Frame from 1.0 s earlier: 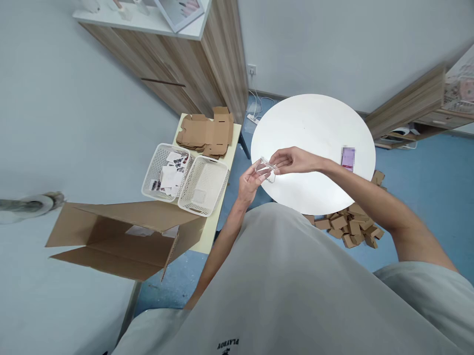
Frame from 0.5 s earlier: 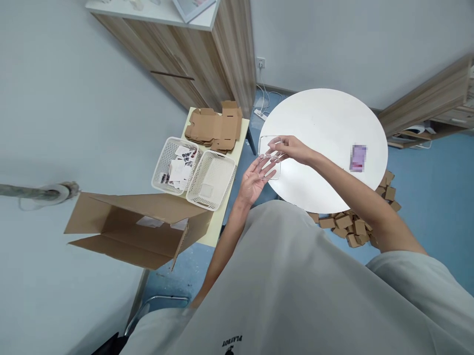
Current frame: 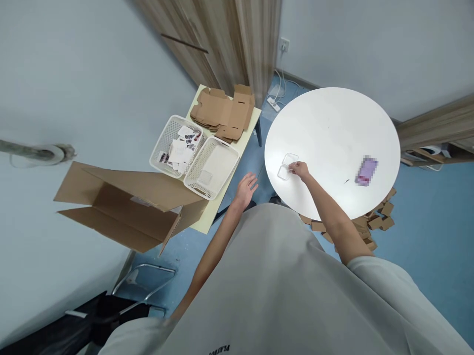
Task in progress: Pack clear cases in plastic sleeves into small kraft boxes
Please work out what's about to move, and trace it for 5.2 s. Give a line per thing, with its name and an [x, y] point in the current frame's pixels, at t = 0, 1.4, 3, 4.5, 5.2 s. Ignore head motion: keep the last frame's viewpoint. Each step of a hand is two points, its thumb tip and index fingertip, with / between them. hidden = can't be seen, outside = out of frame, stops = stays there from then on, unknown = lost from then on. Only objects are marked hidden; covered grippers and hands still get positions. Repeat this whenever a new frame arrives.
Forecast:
clear plastic case: [287, 166] hidden [287, 168] [296, 176] [291, 155]
small card of dark press-on nails: hidden [192, 140] [284, 174] [295, 177] [293, 170]
left hand: [253, 177]/[252, 170] [206, 196]/[210, 187] unknown
right hand: [288, 167]/[290, 167] [189, 142]/[185, 134] [286, 175]/[288, 179] [298, 177]/[299, 169] [286, 155]/[291, 148]

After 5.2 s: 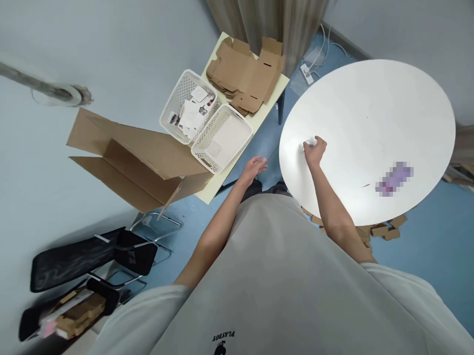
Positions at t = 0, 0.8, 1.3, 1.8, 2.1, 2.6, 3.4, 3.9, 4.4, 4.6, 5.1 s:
clear plastic case: [311, 144] [309, 150] [309, 150] [309, 150] [309, 150] [309, 150] [309, 150] [311, 149] [320, 173] stops
small card of dark press-on nails: [308, 161] [309, 150] [309, 150] [309, 150] [309, 150] [309, 150] [309, 150] [311, 149] [320, 173] stops
translucent white plastic sleeve: hidden [165, 168] [184, 162] [126, 167] outside [364, 130] [337, 153] [344, 152] [345, 151] [347, 150] [345, 141]
left hand: [267, 158]/[265, 156] [147, 184]/[153, 177] [152, 196]/[158, 187] [132, 194]/[135, 181] [93, 169]/outside [309, 169]/[303, 167] [314, 164]/[312, 166] [312, 155]/[311, 144] [314, 178]/[323, 170] [313, 178]/[321, 170] [313, 167]/[311, 168]
right hand: [304, 143]/[313, 136] [141, 164]/[146, 155] [166, 167]/[161, 161] [114, 157]/[113, 153] outside [427, 98]/[428, 99] [343, 167]/[340, 169] [347, 167]/[349, 169] [332, 189]/[331, 190] [332, 185]/[328, 187] [321, 177]/[318, 174]

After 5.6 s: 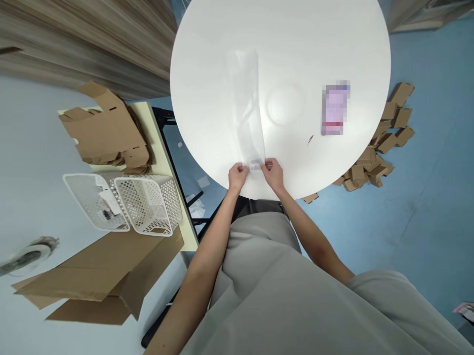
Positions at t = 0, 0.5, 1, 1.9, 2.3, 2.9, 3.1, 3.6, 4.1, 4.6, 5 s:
translucent white plastic sleeve: [247, 113] [250, 122] [253, 118] [247, 122] [246, 117] [251, 121] [250, 115] [251, 117] [252, 133] [256, 127] [255, 139]
left hand: [247, 168]/[247, 167] [249, 161]/[250, 168] [246, 163]/[243, 174] [245, 170]/[250, 164] [245, 157]/[244, 157] [254, 165]/[253, 151] [248, 149]/[248, 152] [256, 154]/[254, 135] [252, 155]/[252, 148] [255, 153]/[258, 137] [251, 148]/[252, 141]
right hand: [260, 163]/[263, 164] [259, 166]/[263, 167] [253, 187]/[246, 159] [259, 167]/[258, 162] [255, 154]/[257, 149] [255, 164]/[255, 153] [254, 144]/[257, 138] [254, 149]/[249, 136] [255, 154]/[255, 146] [255, 150]/[252, 137] [255, 146]/[255, 141]

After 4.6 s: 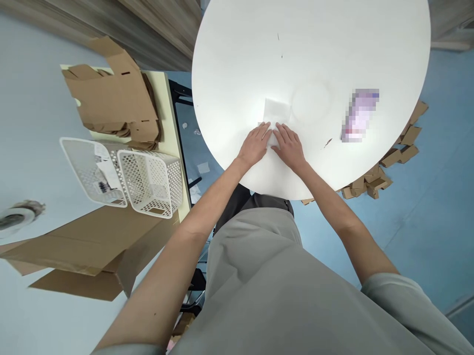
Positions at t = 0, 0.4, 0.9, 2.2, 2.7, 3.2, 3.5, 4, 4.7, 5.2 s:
translucent white plastic sleeve: [275, 120] [273, 132] [268, 129] hidden [232, 127] stops
flat kraft box blank: [110, 96] [110, 96] [110, 96] hidden [29, 49] [235, 101] [242, 113] [185, 113] [132, 115] [150, 96]
small folding kraft box: hidden hidden hidden hidden [120, 101] [120, 101] [120, 101] [118, 103] [65, 80] [110, 93]
stack of flat kraft box blanks: [114, 107] [114, 107] [114, 107] [114, 107] [114, 107] [114, 107] [114, 107] [116, 112] [61, 89] [103, 103]
left hand: [270, 147]/[275, 131] [266, 141]/[268, 134] [261, 141]/[259, 134] [129, 155]/[139, 149] [118, 144]/[109, 128] [206, 134]/[205, 119] [170, 115]/[157, 105] [153, 125]/[152, 118] [68, 111]/[75, 110] [128, 117]/[136, 116]
right hand: [270, 144]/[269, 129] [272, 140]/[271, 135] [276, 128]/[275, 127] unknown

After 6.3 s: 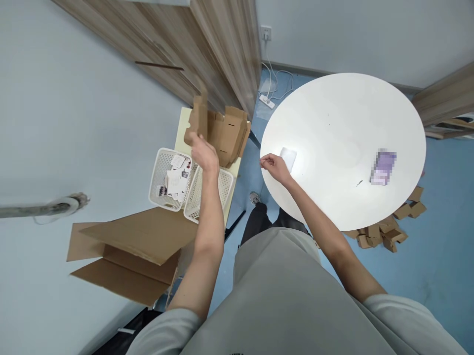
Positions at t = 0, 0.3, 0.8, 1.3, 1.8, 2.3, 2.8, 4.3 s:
small folding kraft box: [198, 121] [274, 104] [327, 164] [326, 163] [326, 160] [324, 165] [325, 166] [326, 168]
left hand: [199, 138]/[198, 133] [273, 159]/[286, 142] [302, 187]/[311, 181] [298, 183]/[304, 176] [301, 183]/[306, 183] [301, 181]/[305, 172] [305, 175]/[299, 162] [307, 176]/[309, 176]
right hand: [259, 160]/[260, 162] [342, 146]/[333, 147] [338, 167]/[344, 159] [336, 168]/[341, 165] [336, 168]/[342, 155] [318, 187]/[333, 164] [321, 189]/[334, 167] [335, 183]/[332, 184]

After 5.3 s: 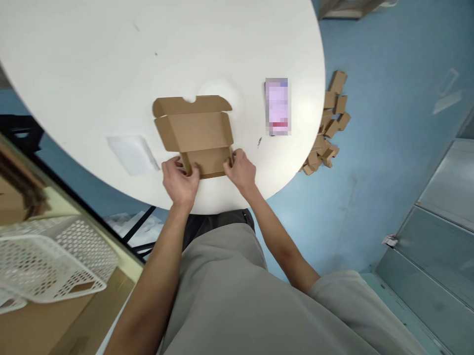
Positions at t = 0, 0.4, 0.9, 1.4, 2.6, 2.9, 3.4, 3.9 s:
translucent white plastic sleeve: [133, 155] [133, 155] [142, 151] [210, 172] [212, 183] hidden hidden hidden
small folding kraft box: [200, 141] [207, 143] [205, 144] [206, 145] [214, 175] [217, 179] [206, 194] [198, 209]
left hand: [194, 167]/[185, 161] [194, 168]/[190, 166] [155, 157]/[136, 151] [203, 170]/[195, 159] [194, 178]/[190, 163] [207, 200]/[202, 177] [185, 205]/[186, 201] [173, 208]/[179, 201]
right hand: [230, 159]/[233, 156] [232, 157]/[233, 159] [233, 160]/[238, 157] [211, 171]/[219, 169] [234, 178]/[233, 162] [240, 196]/[233, 177] [229, 192]/[231, 192] [212, 209]/[221, 210]

